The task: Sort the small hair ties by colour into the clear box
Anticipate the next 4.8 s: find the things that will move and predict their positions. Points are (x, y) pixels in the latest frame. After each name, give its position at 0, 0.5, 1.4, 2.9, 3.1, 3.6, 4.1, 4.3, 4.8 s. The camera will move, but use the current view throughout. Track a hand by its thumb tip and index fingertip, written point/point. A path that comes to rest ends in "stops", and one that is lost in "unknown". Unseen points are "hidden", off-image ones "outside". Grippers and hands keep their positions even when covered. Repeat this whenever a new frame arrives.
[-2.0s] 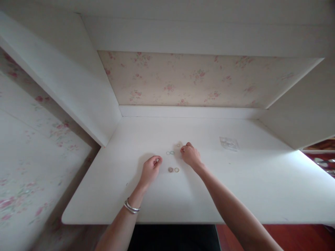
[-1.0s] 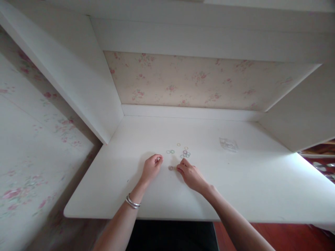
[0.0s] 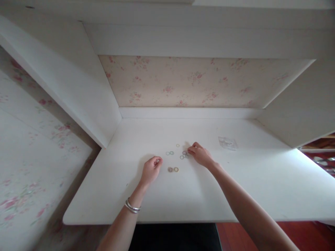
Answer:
yellow hair tie: (187, 150) (182, 165) (178, 169) hidden hidden hidden hidden hidden hidden
yellow hair tie: (177, 146) (177, 146) (177, 146) (178, 170) stops
left hand: (162, 160)/(162, 161) (162, 160)/(163, 161) (163, 160)/(163, 161) (179, 167)/(179, 170) (180, 169)/(180, 172) (182, 172)/(180, 173) (181, 172)/(180, 171) (170, 166)/(171, 167) (161, 164)/(161, 165)
right hand: (190, 151)/(188, 151) (186, 164)/(183, 164) (182, 171)/(178, 171) (194, 168)/(189, 168) (193, 168)/(189, 168) (194, 168)/(189, 168) (193, 168)/(189, 169) (192, 167)/(188, 165) (190, 160)/(188, 161)

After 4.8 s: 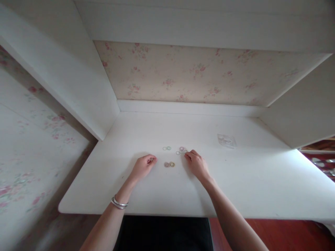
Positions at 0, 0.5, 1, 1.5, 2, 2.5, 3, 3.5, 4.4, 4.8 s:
blue hair tie: (185, 153) (190, 156) (178, 164) (178, 164) (178, 164) (178, 164) hidden hidden hidden hidden
blue hair tie: (178, 153) (178, 153) (178, 153) (178, 153) (178, 152) (179, 159) (179, 164) (180, 164) hidden hidden
blue hair tie: (185, 151) (187, 154) (187, 154) (187, 154) (187, 154) (187, 154) (187, 154) (187, 154) (178, 164) (178, 164)
left hand: (157, 159)/(157, 160) (156, 159)/(156, 161) (155, 159)/(156, 161) (165, 159)/(166, 161) (180, 154)/(180, 156) (182, 159)/(182, 160) (181, 164)/(181, 167) (166, 153)/(166, 154) (159, 157)/(160, 157) (161, 157)/(162, 157)
right hand: (187, 156)/(184, 157) (192, 156)/(190, 159) (180, 166)/(177, 168) (192, 162)/(189, 162) (195, 162)/(191, 163) (196, 163)/(191, 163) (196, 163)/(192, 164) (190, 161)/(187, 156) (180, 166)/(177, 166) (183, 164)/(180, 165)

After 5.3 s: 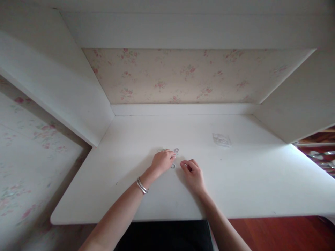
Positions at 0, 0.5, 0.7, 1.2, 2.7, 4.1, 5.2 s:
blue hair tie: (175, 154) (176, 158) (174, 162) (174, 167) (172, 166) hidden hidden
purple hair tie: (176, 150) (176, 150) (176, 150) (176, 150) (176, 152) (172, 165) hidden
purple hair tie: hidden hidden hidden (177, 151) (177, 151) (177, 151) (174, 165)
left hand: (175, 157)/(176, 156) (177, 159)/(177, 161) (176, 161)/(176, 163) (175, 166)/(175, 168) (149, 157)/(151, 158) stops
right hand: (183, 164)/(180, 164) (183, 164)/(180, 165) (183, 164)/(180, 165) (183, 165)/(181, 166) (175, 154)/(173, 154) (173, 169)/(170, 168) (176, 164)/(174, 164)

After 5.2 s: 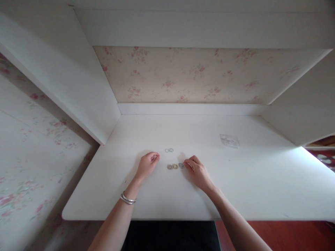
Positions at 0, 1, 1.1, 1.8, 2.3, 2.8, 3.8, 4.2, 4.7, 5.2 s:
green hair tie: (171, 150) (171, 149) (171, 150) (175, 152) (190, 164) (191, 165) hidden hidden hidden hidden
green hair tie: (167, 151) (167, 151) (167, 151) (167, 151) (167, 151) (167, 151) (192, 165) (194, 165) hidden hidden
left hand: (160, 156)/(160, 156) (160, 156)/(160, 156) (160, 156)/(160, 156) (160, 156)/(161, 157) (161, 157)/(162, 157) (167, 155)/(168, 155) (193, 165)/(193, 167) (188, 161)/(188, 162) (163, 156)/(163, 156) (163, 157)/(163, 157)
right hand: (186, 164)/(183, 164) (173, 151)/(171, 152) (174, 151)/(171, 152) (178, 151)/(175, 153) (194, 164)/(190, 165) (200, 165)/(195, 166) (204, 162)/(200, 163) (204, 162)/(200, 163) (183, 155)/(178, 150) (180, 152)/(178, 155)

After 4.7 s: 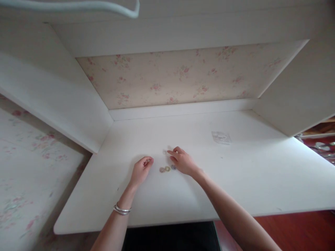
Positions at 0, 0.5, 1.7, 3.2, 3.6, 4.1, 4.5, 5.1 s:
clear plastic compartment box: (221, 138) (221, 138) (221, 138) (165, 155) (165, 153) (168, 149) stops
clear plastic lid: (222, 136) (222, 136) (222, 136) (167, 152) (181, 146) (200, 146) (210, 149) (208, 148)
green hair tie: (165, 152) (169, 155) (180, 167) stops
left hand: (152, 160)/(153, 160) (152, 161)/(153, 161) (153, 163)/(155, 163) (168, 161)/(163, 143) (168, 159)/(161, 143) (169, 157)/(163, 143) (168, 158)/(165, 145) (160, 172)/(163, 172)
right hand: (173, 157)/(168, 152) (170, 154)/(168, 158) (201, 148)/(201, 146) (165, 156)/(164, 152) (188, 145)/(184, 144) (209, 147)/(208, 145) (216, 147)/(216, 146) (203, 162)/(202, 160)

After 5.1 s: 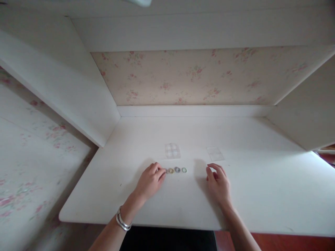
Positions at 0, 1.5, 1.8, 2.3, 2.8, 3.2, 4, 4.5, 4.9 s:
pink hair tie: (166, 171) (171, 155) (171, 156) (171, 156) (171, 156) hidden hidden hidden hidden
pink hair tie: hidden (166, 171) (166, 171) (167, 169) (167, 167) (172, 152) (171, 155) hidden hidden
pink hair tie: hidden hidden hidden hidden (163, 172) (164, 172) (166, 170) (173, 154) (172, 156)
left hand: (165, 174)/(167, 173) (171, 155)/(174, 155) (163, 160)/(167, 159) (156, 163)/(159, 163) (160, 170)/(163, 169) (163, 176)/(165, 173) (165, 171)/(166, 172) (173, 155)/(174, 155) (164, 160)/(165, 160)
right hand: (210, 168)/(209, 166) (205, 170)/(202, 169) (196, 173)/(192, 171) (166, 175)/(164, 175) (169, 165)/(166, 165) (174, 153)/(172, 152) (194, 159)/(191, 159) stops

